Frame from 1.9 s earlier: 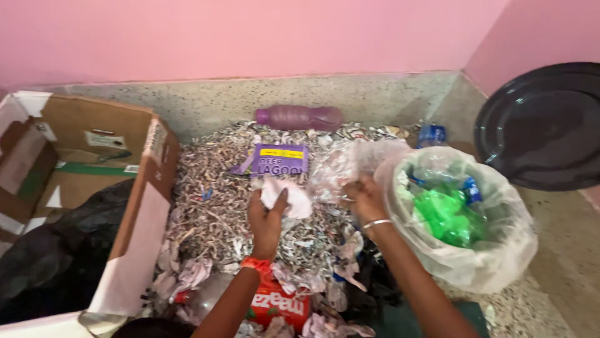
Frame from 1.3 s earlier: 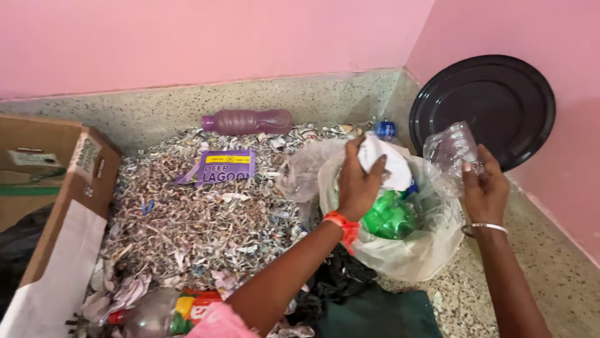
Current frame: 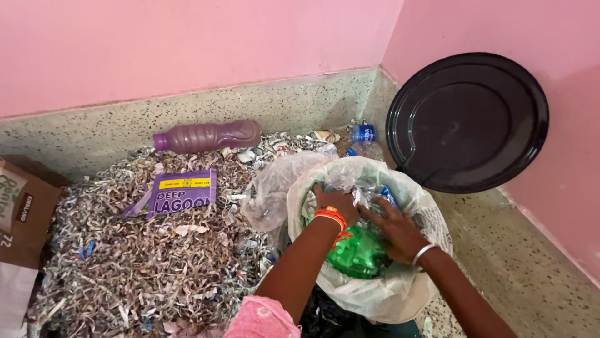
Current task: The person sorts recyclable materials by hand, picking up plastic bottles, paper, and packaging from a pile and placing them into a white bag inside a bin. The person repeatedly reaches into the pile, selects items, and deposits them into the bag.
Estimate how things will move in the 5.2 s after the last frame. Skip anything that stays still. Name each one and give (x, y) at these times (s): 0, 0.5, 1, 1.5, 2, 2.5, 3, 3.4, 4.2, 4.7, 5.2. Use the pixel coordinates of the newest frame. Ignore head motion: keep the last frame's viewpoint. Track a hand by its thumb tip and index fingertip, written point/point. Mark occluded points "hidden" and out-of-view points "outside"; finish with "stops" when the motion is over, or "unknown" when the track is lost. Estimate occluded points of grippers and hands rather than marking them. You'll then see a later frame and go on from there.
crumpled white paper: (360, 195) (356, 190) (358, 197) (358, 197) (358, 197) (357, 210) (355, 198) stops
left hand: (354, 210)/(350, 201) (357, 215)/(352, 202) (347, 218)/(341, 217) (354, 218)/(347, 201) (355, 219)/(348, 208) (352, 225)/(344, 216) (350, 224)/(345, 205) (348, 222)/(344, 209) (358, 232)/(347, 211) (358, 244)/(349, 218) (355, 251)/(348, 215)
right hand: (390, 242)/(357, 203) (384, 223)/(358, 203) (396, 246)/(370, 223) (389, 235)/(379, 219) (385, 237)/(355, 209) (381, 227)/(348, 199) (372, 227)/(353, 198) (395, 238)/(381, 209) (389, 228)/(380, 210) (376, 232)/(381, 216) (344, 267)/(357, 221)

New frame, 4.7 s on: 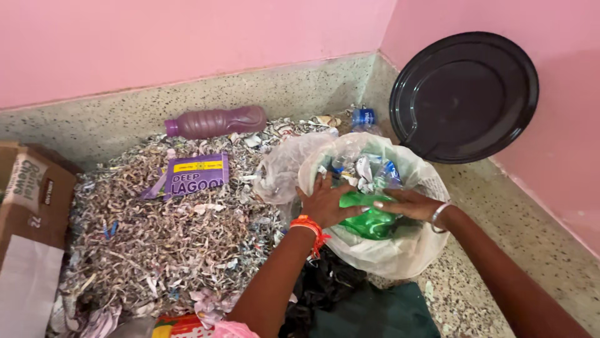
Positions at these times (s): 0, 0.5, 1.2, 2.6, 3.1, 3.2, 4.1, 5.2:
left hand: (366, 214)/(355, 192) (362, 223)/(354, 191) (362, 224)/(350, 186) (365, 219)/(339, 168) (358, 212)/(356, 187) (354, 212)/(354, 195) (354, 209)/(352, 194) (358, 204)/(348, 189)
right hand: (381, 204)/(384, 192) (352, 237)/(362, 196) (348, 233)/(358, 193) (402, 233)/(428, 189) (388, 222)/(382, 205) (389, 224)/(377, 208) (406, 208)/(381, 194) (360, 195)/(344, 180)

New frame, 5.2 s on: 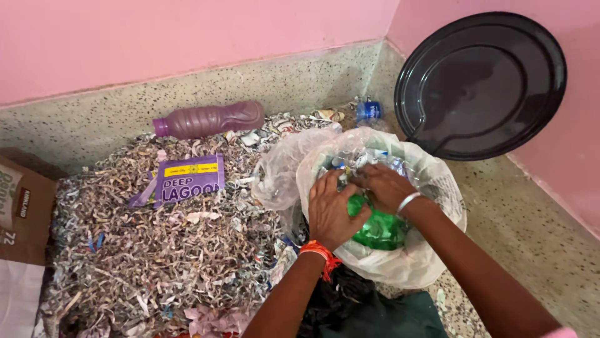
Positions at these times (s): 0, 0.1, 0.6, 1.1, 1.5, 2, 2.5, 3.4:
crumpled pinkish-white paper: hidden hidden hidden hidden hidden (279, 298) (279, 298) (238, 235)
small crumpled printed paper: (283, 262) (283, 262) (283, 262) (283, 262) (283, 262) (276, 269) (271, 274) (306, 238)
left hand: (366, 209)/(355, 192) (366, 210)/(355, 192) (368, 207)/(351, 189) (366, 209)/(351, 187) (367, 209)/(351, 187) (329, 206)/(301, 163) (227, 293)/(218, 264) (215, 224)/(216, 213)
right hand: (368, 196)/(351, 179) (368, 200)/(351, 182) (361, 191)/(351, 184) (371, 176)/(370, 158) (360, 175)/(357, 166) (361, 168)/(366, 148) (279, 268)/(267, 234) (311, 221)/(317, 204)

